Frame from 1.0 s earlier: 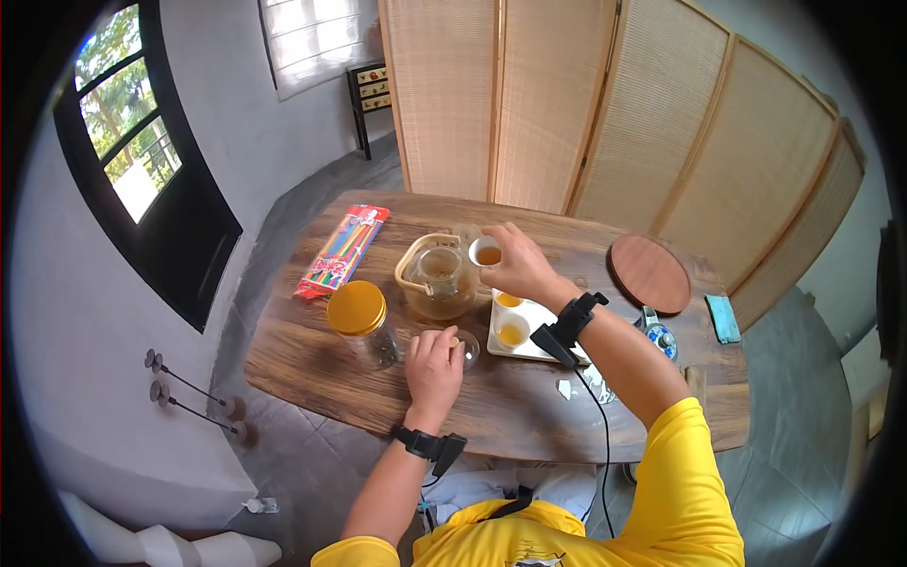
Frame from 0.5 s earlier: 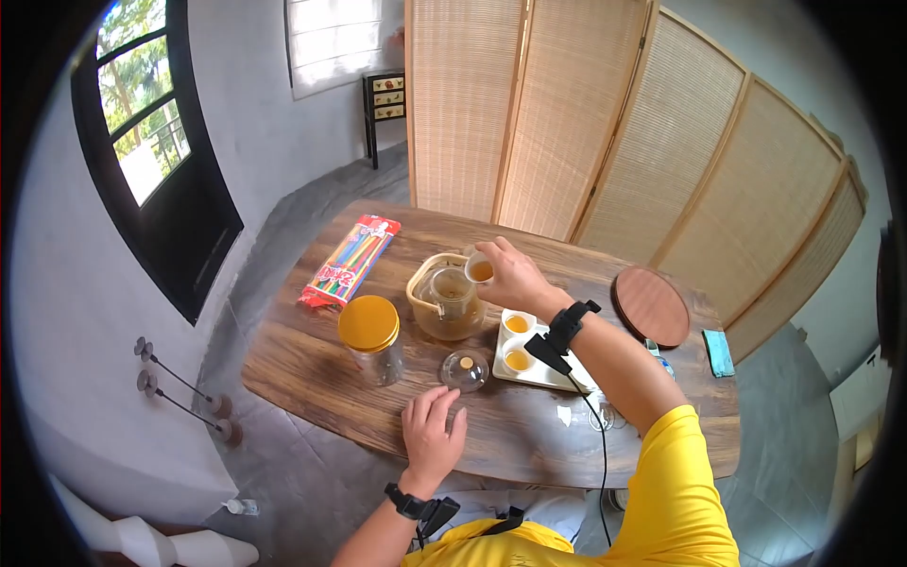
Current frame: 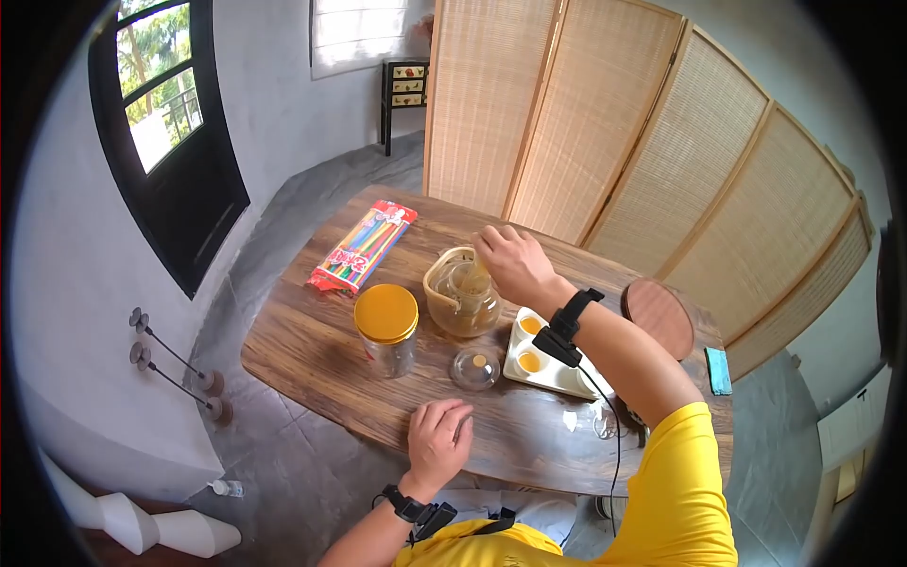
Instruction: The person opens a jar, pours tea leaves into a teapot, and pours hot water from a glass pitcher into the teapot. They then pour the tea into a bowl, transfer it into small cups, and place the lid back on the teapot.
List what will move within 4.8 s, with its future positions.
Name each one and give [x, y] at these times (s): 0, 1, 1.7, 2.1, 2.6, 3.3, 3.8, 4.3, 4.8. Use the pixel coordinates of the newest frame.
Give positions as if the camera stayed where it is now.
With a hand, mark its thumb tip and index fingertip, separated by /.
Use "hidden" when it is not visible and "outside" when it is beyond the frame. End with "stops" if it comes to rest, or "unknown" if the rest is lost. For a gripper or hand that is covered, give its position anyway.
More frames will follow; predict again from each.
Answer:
small white teacup: [483, 257] [556, 281] [567, 329] hidden hidden hidden hidden hidden hidden
small white teacup: [530, 325] [530, 325] [530, 325] [530, 325] [528, 316] [497, 261] [476, 247] [477, 245] [492, 255]
right hand: [494, 267]/[482, 247] [549, 302]/[554, 264] [558, 348]/[563, 314] [536, 332]/[553, 301] [523, 330]/[536, 308] [503, 276]/[502, 252] [487, 258]/[476, 239] [472, 267]/[463, 248] [495, 274]/[495, 242]

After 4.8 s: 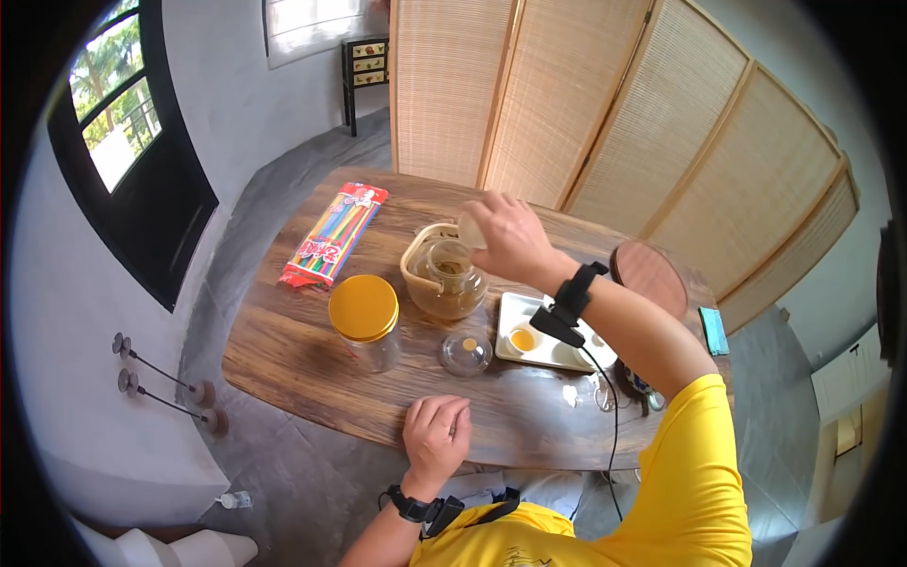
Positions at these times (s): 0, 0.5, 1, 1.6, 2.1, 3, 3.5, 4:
small white teacup: [472, 230] [517, 289] [518, 294] [518, 302] [518, 302] [518, 302] [518, 302] hidden
small white teacup: [523, 339] [523, 339] [523, 339] [518, 334] [518, 330] [472, 232] [454, 222] [513, 266]
left hand: [464, 410]/[466, 403] [468, 410]/[469, 402] [468, 410]/[470, 402] [468, 412]/[472, 405] [466, 413]/[469, 406] [466, 412]/[467, 406] [463, 412]/[464, 405] [473, 367]/[466, 342]
right hand: [477, 250]/[474, 216] [515, 302]/[525, 280] [510, 308]/[528, 277] [514, 355]/[541, 330] [520, 351]/[538, 328] [479, 250]/[475, 228] [448, 244]/[444, 229] [505, 287]/[525, 250]

